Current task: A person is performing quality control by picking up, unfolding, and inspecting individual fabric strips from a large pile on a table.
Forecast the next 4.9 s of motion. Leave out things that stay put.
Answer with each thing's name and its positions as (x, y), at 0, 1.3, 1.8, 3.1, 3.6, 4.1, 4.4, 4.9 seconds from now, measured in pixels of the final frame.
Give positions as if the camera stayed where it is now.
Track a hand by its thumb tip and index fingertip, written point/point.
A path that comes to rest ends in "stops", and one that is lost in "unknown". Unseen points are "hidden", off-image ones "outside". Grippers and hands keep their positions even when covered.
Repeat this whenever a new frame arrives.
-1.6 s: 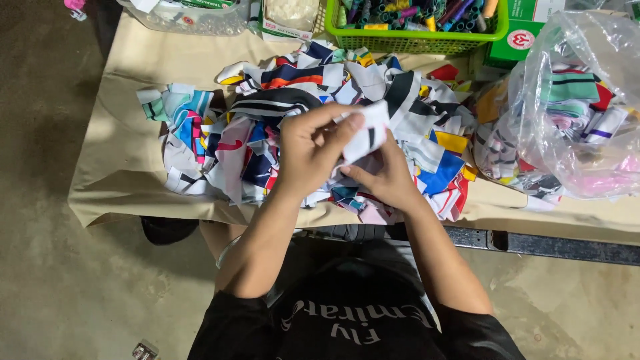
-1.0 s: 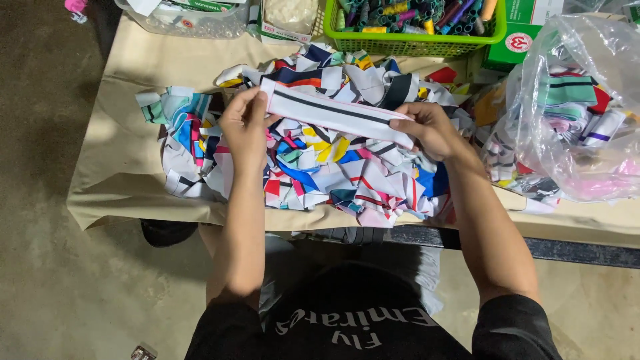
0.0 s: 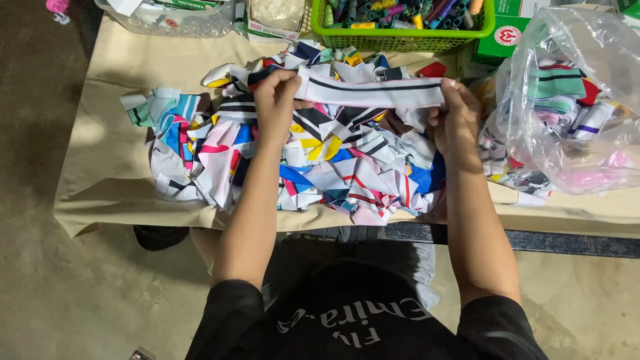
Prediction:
white fabric strip with black stripe and pink edge: (370, 91) (334, 97) (352, 100) (362, 96) (365, 103) (374, 98) (369, 96) (356, 95)
left hand: (296, 76)/(299, 76) (330, 102)/(334, 95) (340, 91)/(341, 99) (348, 101)/(340, 75) (354, 107)/(359, 98) (344, 98)/(344, 95) (337, 94)/(339, 92) (327, 84)/(333, 78)
right hand: (443, 81)/(441, 87) (320, 118)/(330, 83) (257, 220)/(247, 207) (383, 103)/(376, 99) (381, 102)/(381, 98) (396, 90)/(400, 84) (390, 86)/(396, 66) (385, 102)/(387, 93)

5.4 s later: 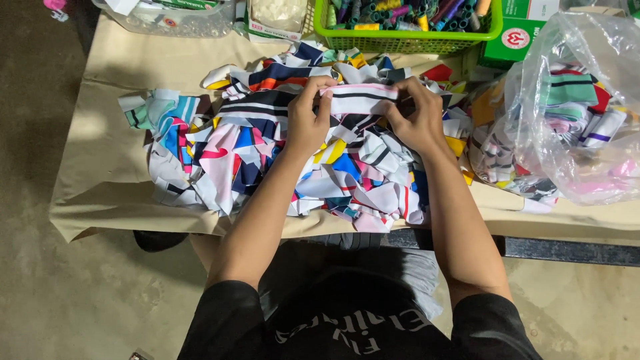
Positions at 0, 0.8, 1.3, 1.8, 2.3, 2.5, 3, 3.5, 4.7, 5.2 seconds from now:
white fabric strip with black stripe and pink edge: (358, 99) (345, 105) (360, 112) (357, 108) (353, 105) (353, 106) (355, 109) stops
left hand: (329, 89)/(334, 84) (341, 103)/(347, 110) (351, 112)/(360, 112) (349, 115)/(355, 108) (341, 109)/(352, 96) (344, 109)/(354, 97) (345, 108)/(355, 97) (345, 107)/(354, 95) (348, 117)/(355, 103) (352, 112)/(355, 108)
right hand: (387, 102)/(391, 94) (354, 115)/(358, 89) (369, 114)/(366, 113) (367, 115)/(365, 95) (577, 259)/(615, 276) (585, 287)/(623, 314) (474, 251)/(473, 263) (428, 221)/(413, 217) (357, 107)/(359, 107) (358, 115)/(356, 112)

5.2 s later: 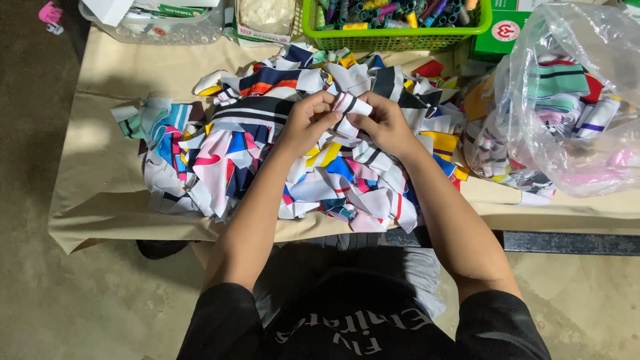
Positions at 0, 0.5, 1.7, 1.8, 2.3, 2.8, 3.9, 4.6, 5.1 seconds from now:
white fabric strip with black stripe and pink edge: (349, 111) (352, 107) (348, 117) (350, 115) (350, 109) (348, 108) (611, 144) (562, 110) (562, 110)
left hand: (344, 112)/(347, 108) (344, 107)/(353, 91) (337, 115)/(343, 112) (334, 110)/(343, 110) (346, 114)/(341, 100) (344, 107)/(348, 103) (342, 109)/(348, 109) (351, 123)/(352, 125) (352, 116)/(343, 122)
right hand: (350, 115)/(348, 112) (354, 117)/(348, 112) (361, 108)/(352, 105) (361, 107)/(352, 107) (348, 109)/(345, 102) (350, 111)/(349, 106) (592, 158)/(603, 144) (405, 147)/(408, 123) (374, 107)/(373, 104)

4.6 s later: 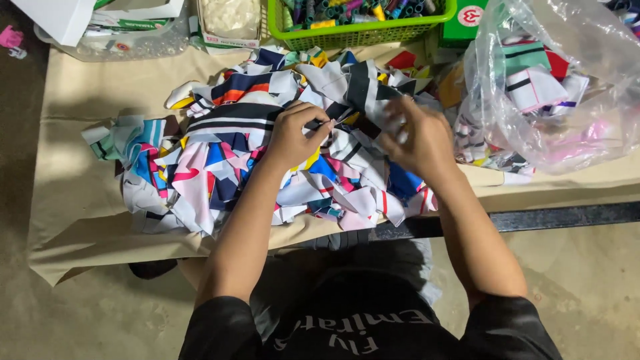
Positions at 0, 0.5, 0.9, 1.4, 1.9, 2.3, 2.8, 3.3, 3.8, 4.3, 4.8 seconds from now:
dark green and white fabric strip: (363, 88) (349, 83) (326, 89) (303, 111) (306, 94) (294, 92) (355, 90) (349, 95) (369, 69) stops
left hand: (329, 122)/(330, 124) (328, 115)/(320, 122) (319, 107)/(313, 125) (278, 93)/(227, 70) (262, 92)/(247, 72) (273, 94)/(234, 69) (324, 118)/(325, 100) (310, 103)/(311, 91) (316, 111)/(317, 104) (260, 63)/(261, 63) (283, 60)/(281, 54)
right hand: (384, 140)/(385, 117) (350, 103)/(348, 100) (319, 138)/(313, 132) (329, 134)/(329, 127) (355, 102)/(360, 105) (351, 114)/(358, 114) (388, 83)/(398, 61) (370, 94)/(369, 93) (320, 144)/(322, 102) (331, 119)/(328, 117) (340, 113)/(338, 110)

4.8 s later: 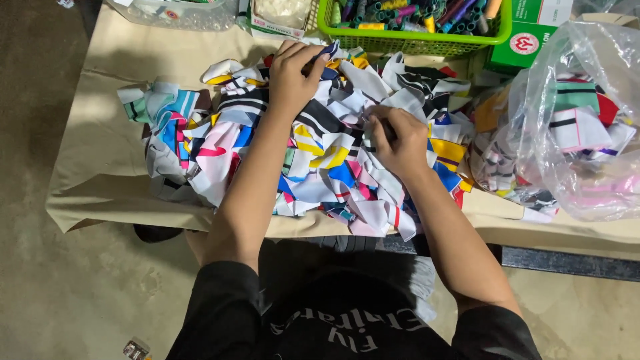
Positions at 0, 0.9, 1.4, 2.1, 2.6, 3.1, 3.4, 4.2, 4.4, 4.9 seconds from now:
navy blue fabric strip with pale edge: (320, 60) (408, 111) (349, 111) (359, 106) (362, 114) (366, 119) (376, 117) (370, 119) (370, 120) (360, 122)
left hand: (327, 54)/(326, 49) (367, 118)/(358, 113) (339, 101)/(324, 74) (350, 107)/(359, 84) (358, 114)/(367, 101) (367, 120)/(370, 109) (379, 130)/(380, 123) (363, 117)/(364, 117) (357, 114)/(366, 115) (370, 121)/(366, 117)
right hand: (374, 118)/(372, 114) (452, 103)/(444, 111) (381, 122)/(378, 121) (379, 123)/(377, 123) (379, 117)/(381, 119) (376, 116)/(376, 116) (392, 110)/(387, 116) (384, 110)/(386, 105) (390, 107)/(391, 103) (381, 119)/(379, 115)

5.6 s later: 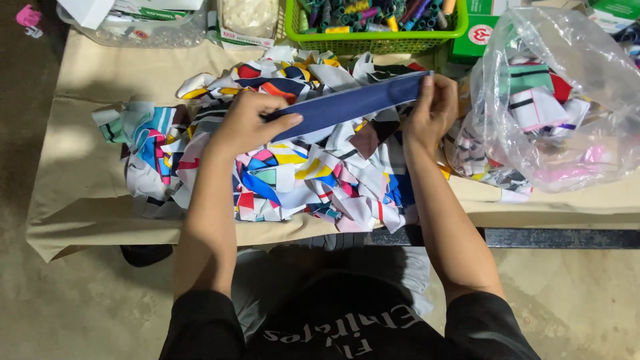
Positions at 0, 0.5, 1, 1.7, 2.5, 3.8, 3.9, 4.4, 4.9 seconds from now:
navy blue fabric strip with pale edge: (345, 105) (335, 91) (330, 88) (326, 89) (297, 83) (296, 86) (296, 87) (276, 93) (367, 105)
left hand: (299, 111)/(291, 122) (247, 101)/(243, 106) (233, 94)/(232, 93) (235, 89)/(231, 95) (194, 74)/(195, 76) (192, 72)/(195, 70) (191, 72)/(194, 70) (175, 72)/(180, 72) (365, 90)/(358, 96)
right hand: (435, 76)/(428, 79) (453, 75)/(446, 76) (449, 74)/(442, 77) (430, 78)/(426, 80) (399, 85)/(400, 82) (408, 86)/(396, 87) (405, 91)/(390, 90) (373, 100)/(378, 99) (379, 100)/(384, 101)

